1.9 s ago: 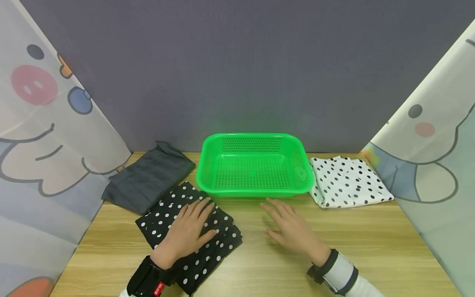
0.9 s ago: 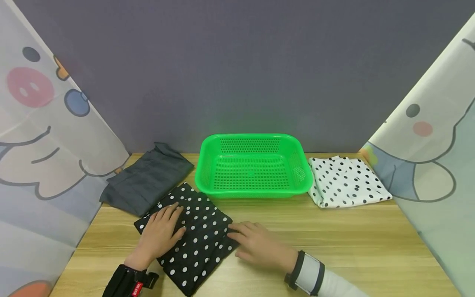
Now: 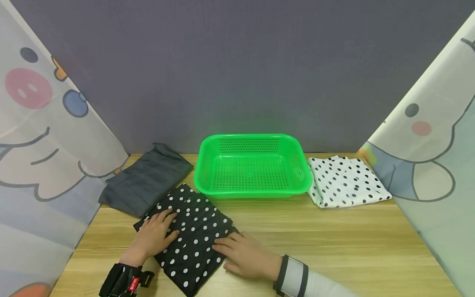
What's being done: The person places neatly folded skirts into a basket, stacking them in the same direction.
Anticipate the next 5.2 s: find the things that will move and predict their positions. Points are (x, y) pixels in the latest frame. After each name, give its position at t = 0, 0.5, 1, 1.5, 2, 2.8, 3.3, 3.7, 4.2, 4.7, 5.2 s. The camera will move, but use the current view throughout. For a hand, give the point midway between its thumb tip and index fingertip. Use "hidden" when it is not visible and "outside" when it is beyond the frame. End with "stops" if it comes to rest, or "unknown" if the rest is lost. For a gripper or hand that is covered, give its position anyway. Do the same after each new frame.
black skirt with white polka dots: (189, 238) (198, 238) (209, 240) (219, 241) (229, 242) (248, 240) (254, 239) stops
left hand: (172, 227) (177, 231) (182, 238) (188, 243) (196, 247) (216, 253) (221, 252) (223, 242) (216, 223) (220, 226) (221, 226)
right hand: (216, 262) (226, 254) (238, 249) (246, 247) (254, 243) (275, 240) (281, 239) (286, 228) (286, 217) stops

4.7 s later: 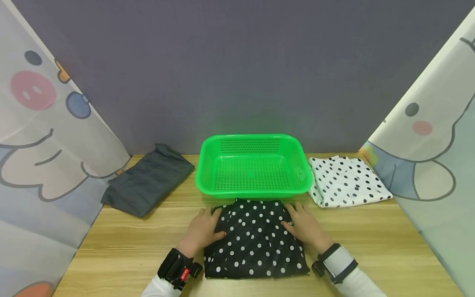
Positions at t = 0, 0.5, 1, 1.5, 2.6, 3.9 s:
black skirt with white polka dots: (255, 238) (256, 238) (255, 240) (256, 243) (254, 210) (255, 154)
left hand: (221, 225) (223, 226) (225, 228) (224, 230) (220, 197) (223, 140)
right hand: (285, 217) (285, 216) (283, 216) (285, 218) (291, 187) (288, 129)

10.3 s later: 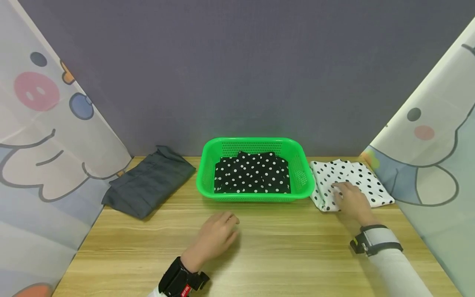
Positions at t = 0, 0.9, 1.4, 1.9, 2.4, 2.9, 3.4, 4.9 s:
white skirt with black polka dots: (349, 186) (350, 188) (352, 195) (352, 201) (354, 209) (355, 215) (355, 225) (334, 234)
left hand: (237, 231) (260, 232) (264, 236) (265, 238) (273, 238) (289, 242) (294, 246) (302, 254)
right hand: (339, 191) (341, 196) (343, 204) (342, 209) (343, 218) (344, 226) (344, 236) (322, 245)

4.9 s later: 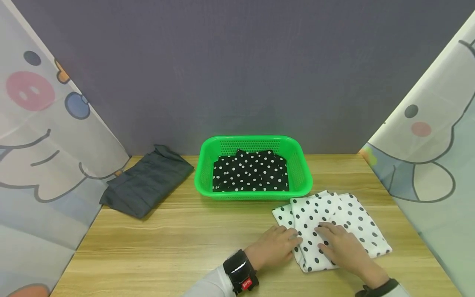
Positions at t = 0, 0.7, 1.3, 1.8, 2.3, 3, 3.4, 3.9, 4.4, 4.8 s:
white skirt with black polka dots: (332, 231) (320, 232) (313, 234) (299, 236) (288, 237) (278, 238) (270, 239) (262, 239) stops
left hand: (301, 251) (289, 252) (279, 250) (263, 247) (254, 247) (242, 248) (233, 248) (223, 248) (222, 245) (222, 236)
right hand: (320, 242) (344, 232) (343, 236) (329, 238) (317, 241) (305, 243) (298, 243) (289, 243) (286, 243) (290, 232)

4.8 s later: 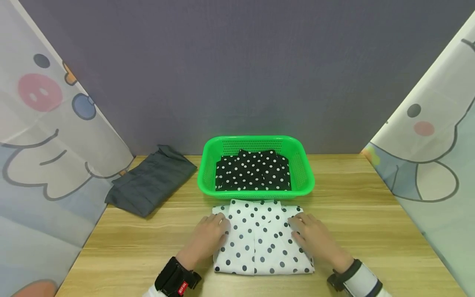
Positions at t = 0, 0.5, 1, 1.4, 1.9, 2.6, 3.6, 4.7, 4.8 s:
left hand: (224, 234) (223, 226) (223, 225) (217, 228) (217, 229) (219, 228) (220, 229) (213, 224) (214, 219)
right hand: (292, 231) (295, 222) (294, 220) (300, 223) (297, 222) (296, 224) (297, 227) (309, 217) (307, 213)

